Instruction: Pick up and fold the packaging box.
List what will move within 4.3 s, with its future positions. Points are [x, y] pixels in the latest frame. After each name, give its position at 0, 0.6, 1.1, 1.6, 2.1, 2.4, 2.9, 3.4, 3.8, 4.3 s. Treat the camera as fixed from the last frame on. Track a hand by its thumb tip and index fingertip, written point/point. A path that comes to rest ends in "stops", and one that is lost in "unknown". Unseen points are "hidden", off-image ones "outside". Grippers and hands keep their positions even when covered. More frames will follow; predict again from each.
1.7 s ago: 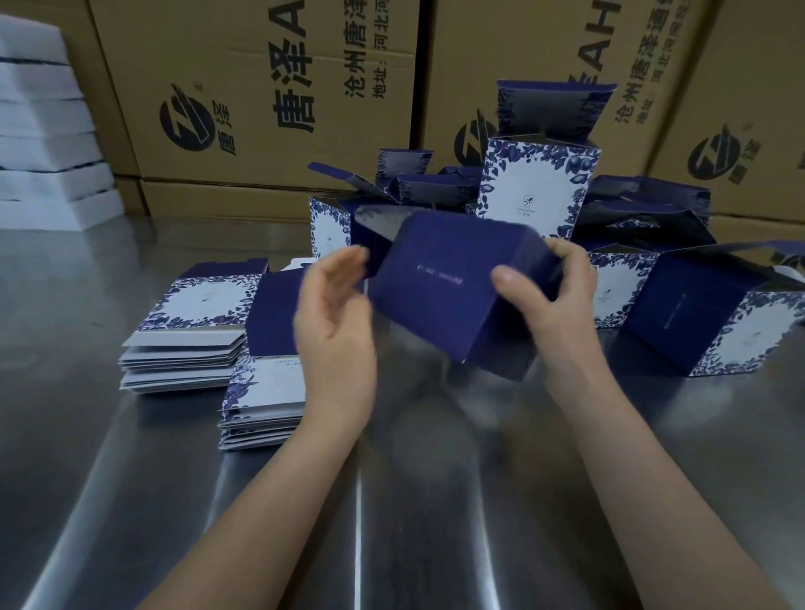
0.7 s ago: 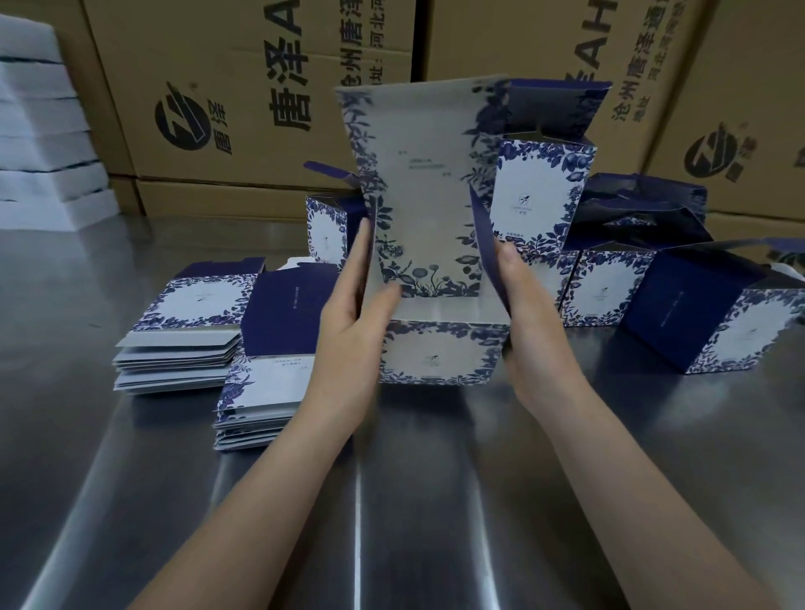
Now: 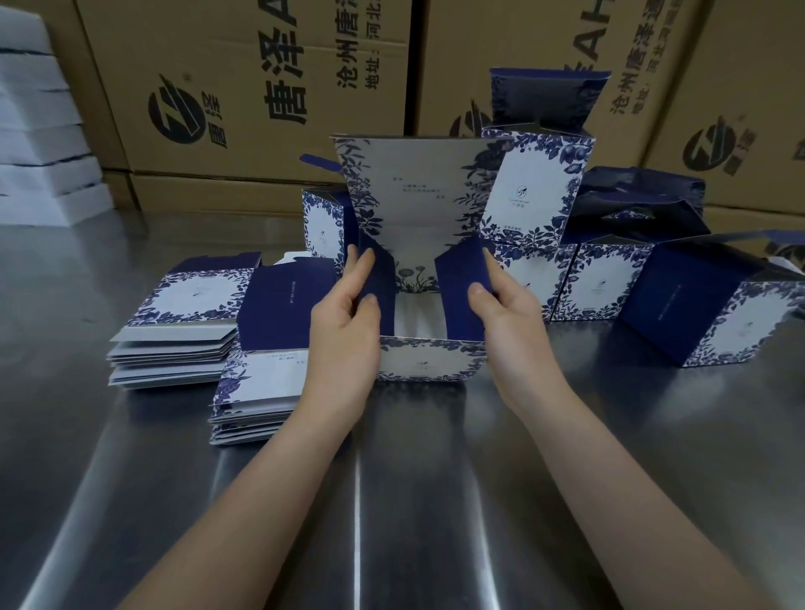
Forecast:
navy and white floral packaging box: [425, 314] [423, 329] [420, 331] [421, 328] [419, 328] [420, 326] [416, 322] [416, 324] [414, 325] [421, 324]
left hand: [370, 299]/[367, 244] [375, 271]/[362, 238] [370, 251]/[363, 236] [363, 263]/[353, 231] [376, 277]/[359, 239] [382, 286]/[357, 239] [377, 274]/[351, 200] [373, 271]/[390, 244] [359, 259]/[397, 251] [409, 304]/[412, 282]
right hand: [469, 285]/[477, 247] [488, 256]/[492, 307] [488, 257]/[521, 309] [483, 265]/[513, 305] [472, 275]/[460, 265] [465, 295]/[441, 270] [451, 287]/[480, 208] [462, 274]/[452, 253] [477, 269]/[459, 252] [495, 290]/[466, 272]

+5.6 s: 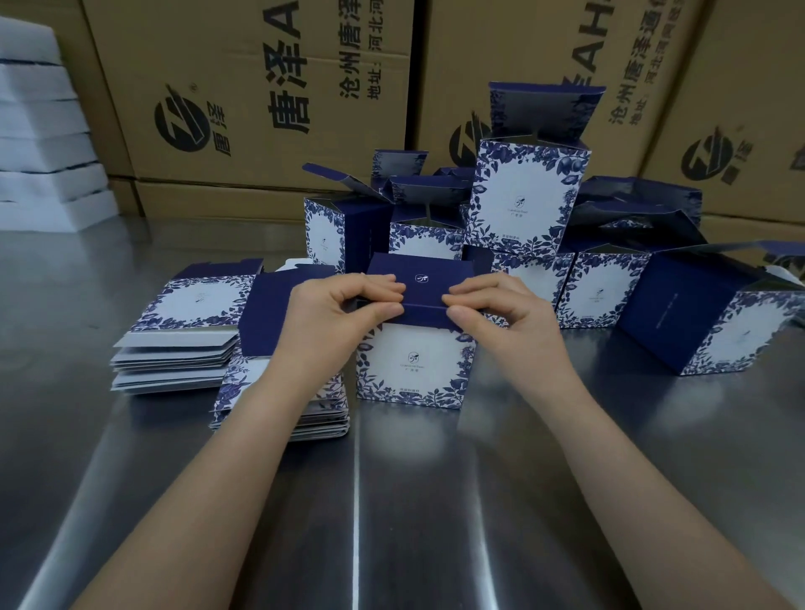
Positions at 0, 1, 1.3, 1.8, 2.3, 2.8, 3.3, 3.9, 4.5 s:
navy and white floral packaging box: [418, 331] [417, 329] [416, 329] [413, 329] [516, 339] [648, 335] [670, 322] [683, 315] [683, 315]
navy and white floral packaging box: [252, 314] [252, 314] [252, 314] [252, 314] [252, 314] [252, 314] [252, 314] [262, 318] [295, 319]
left hand: [394, 309]/[399, 298] [377, 311]/[383, 293] [412, 305]/[416, 296] [394, 312]/[400, 290] [360, 315]/[376, 313] [362, 347]/[375, 351] [347, 366]/[347, 336] [352, 360]/[360, 336] [394, 362]/[395, 348]
right hand: [449, 309]/[447, 297] [466, 311]/[460, 294] [433, 312]/[434, 299] [419, 315]/[427, 278] [539, 316]/[548, 301] [666, 307]/[688, 297] [690, 299]/[714, 284] [454, 327]/[440, 299] [381, 355]/[371, 344]

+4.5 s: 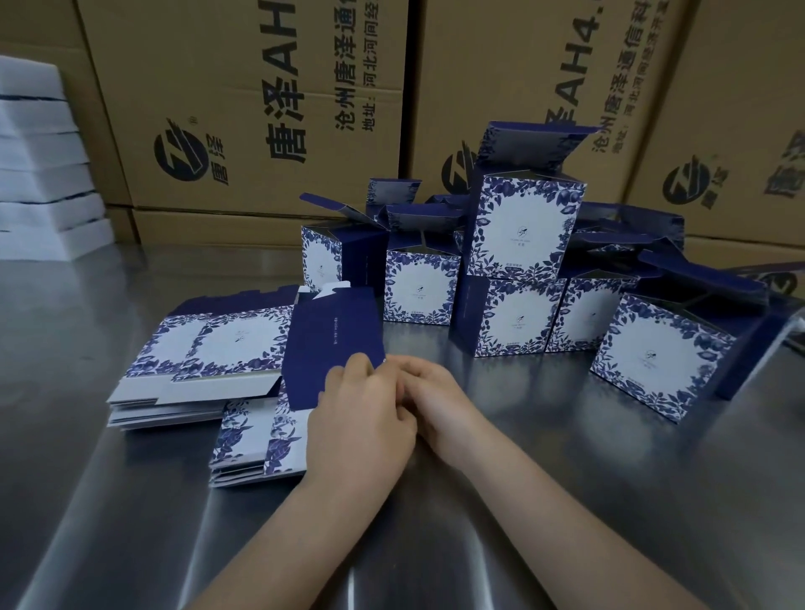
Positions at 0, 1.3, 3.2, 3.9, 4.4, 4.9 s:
navy and white floral packaging box: [294, 350] [353, 247] hidden hidden hidden [431, 287]
left hand: [394, 392]/[395, 377] [274, 296]/[269, 278] unknown
right hand: [380, 383]/[370, 373] [488, 310]/[480, 283] unknown

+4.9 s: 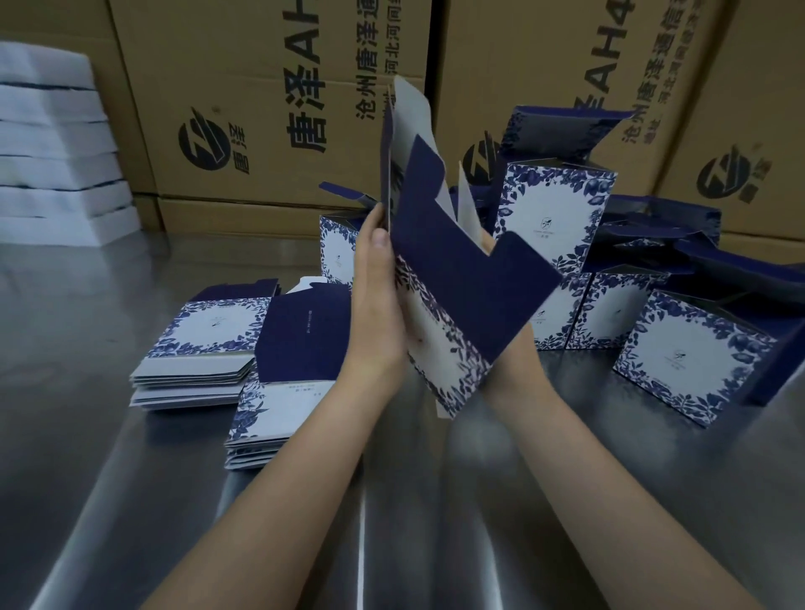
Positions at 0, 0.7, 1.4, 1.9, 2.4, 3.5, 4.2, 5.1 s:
navy and white floral packaging box: [450, 277] [441, 285] [444, 284] [455, 286] [448, 295] [442, 298] [451, 306] [438, 307]
left hand: [386, 224]/[391, 206] [374, 293]/[353, 248] [368, 307]/[366, 259] [379, 306]/[364, 238] [399, 313]/[399, 238] [390, 313]/[377, 233] [425, 332]/[436, 279] [393, 327]/[398, 243]
right hand: [469, 271]/[466, 270] [510, 272]/[505, 238] [487, 294]/[525, 226] [528, 275]/[559, 212] [535, 288]/[522, 230] [489, 310]/[513, 249] [518, 291]/[494, 241] [508, 305]/[468, 247]

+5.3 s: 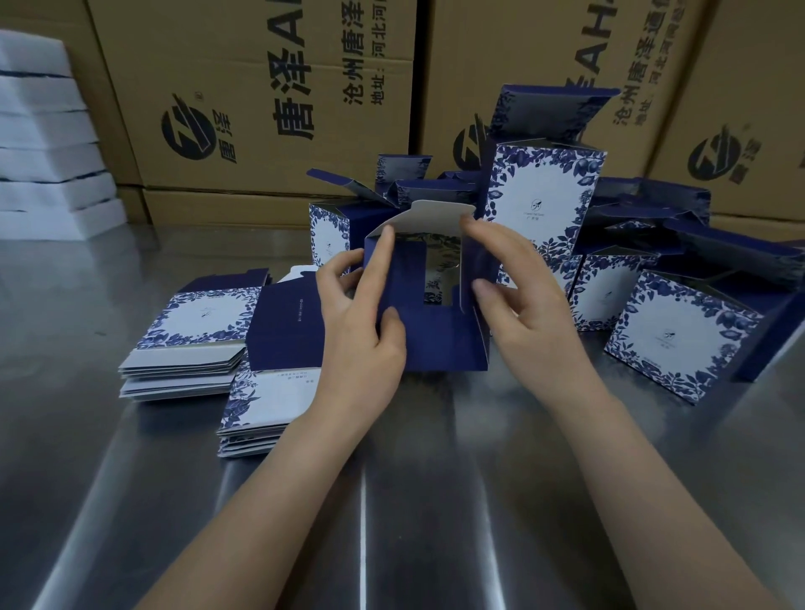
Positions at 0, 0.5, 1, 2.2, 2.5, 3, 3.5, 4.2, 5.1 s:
navy and white floral packaging box: [429, 289] [435, 296] [433, 299] [446, 297] [443, 297] [444, 289] [440, 284] [441, 284] [438, 300]
left hand: [385, 311]/[387, 227] [396, 287]/[389, 237] [379, 274]/[369, 245] [389, 270]/[376, 232] [381, 274]/[372, 241] [384, 285]/[371, 234] [385, 298]/[376, 235] [386, 315]/[372, 221] [415, 288]/[404, 244]
right hand: [481, 286]/[465, 224] [471, 281]/[467, 255] [486, 270]/[465, 275] [507, 274]/[506, 236] [501, 275]/[504, 236] [498, 283]/[505, 227] [488, 302]/[494, 235] [491, 316]/[515, 202] [463, 289]/[484, 248]

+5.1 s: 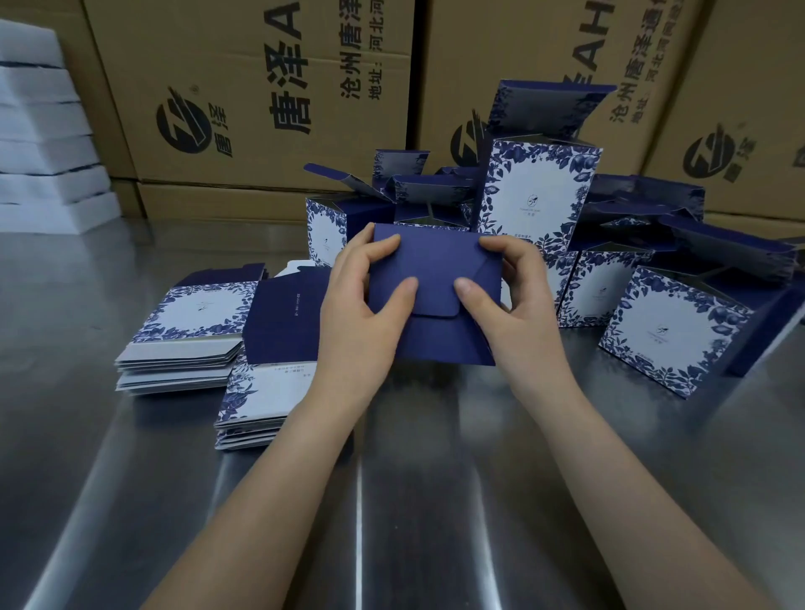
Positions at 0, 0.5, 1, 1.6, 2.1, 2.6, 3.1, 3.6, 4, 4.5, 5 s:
navy and white floral packaging box: [435, 294] [436, 317] [438, 329] [427, 316] [429, 316] [427, 303] [432, 313] [436, 319] [437, 318] [433, 305] [420, 272]
left hand: [412, 282]/[401, 238] [417, 278]/[410, 252] [433, 286]/[437, 269] [406, 277]/[408, 257] [393, 275]/[398, 255] [412, 289]/[405, 232] [426, 296]/[398, 225] [424, 296]/[395, 243] [423, 296]/[394, 246] [429, 293]/[391, 218] [440, 305]/[413, 222]
right hand: [460, 284]/[480, 243] [465, 281]/[466, 261] [457, 286]/[458, 276] [463, 281]/[459, 259] [472, 277]/[465, 264] [436, 309]/[451, 254] [442, 297]/[463, 246] [442, 300]/[465, 258] [443, 299]/[467, 261] [446, 298]/[461, 245] [417, 299]/[441, 244]

